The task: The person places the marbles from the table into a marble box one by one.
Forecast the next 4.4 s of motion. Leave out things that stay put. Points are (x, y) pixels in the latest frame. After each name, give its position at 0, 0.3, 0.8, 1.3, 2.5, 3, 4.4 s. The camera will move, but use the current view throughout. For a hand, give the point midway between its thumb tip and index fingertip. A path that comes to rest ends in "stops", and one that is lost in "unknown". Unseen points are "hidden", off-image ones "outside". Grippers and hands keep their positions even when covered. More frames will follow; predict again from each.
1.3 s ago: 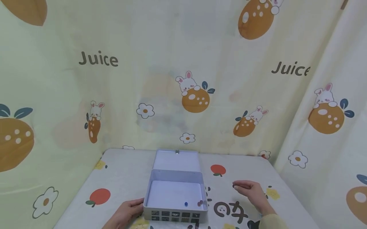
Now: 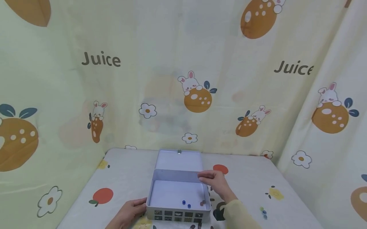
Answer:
pale green marble: (261, 209) (261, 209) (261, 209) (261, 207) (262, 195) (213, 179) hidden
right hand: (205, 174) (225, 177) (266, 193) (263, 204) (263, 191) (219, 175) (236, 183)

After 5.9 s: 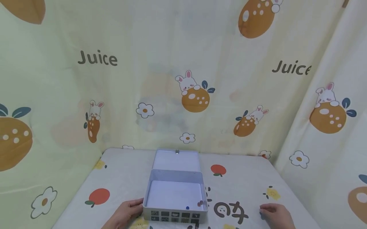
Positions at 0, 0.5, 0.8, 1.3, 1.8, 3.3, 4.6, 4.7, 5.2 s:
blue marble: (261, 211) (263, 203) (245, 193) (200, 178) (191, 178) hidden (173, 209) stops
clear gray-green marble: (263, 217) (263, 217) (263, 217) (263, 217) (263, 217) (263, 217) (262, 218) (261, 218) (253, 202)
right hand: (263, 207) (265, 198) (248, 187) (207, 173) (198, 172) (260, 198) (265, 216) (264, 214) (255, 197)

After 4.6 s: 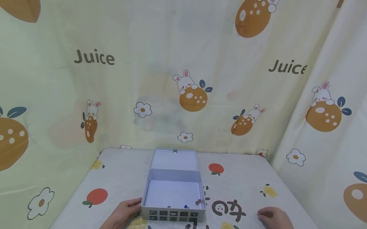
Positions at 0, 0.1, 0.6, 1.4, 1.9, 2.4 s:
clear gray-green marble: (259, 216) (258, 215) (250, 200) (192, 177) (188, 175) (184, 193)
right hand: (262, 214) (261, 212) (252, 196) (198, 174) (194, 172) unknown

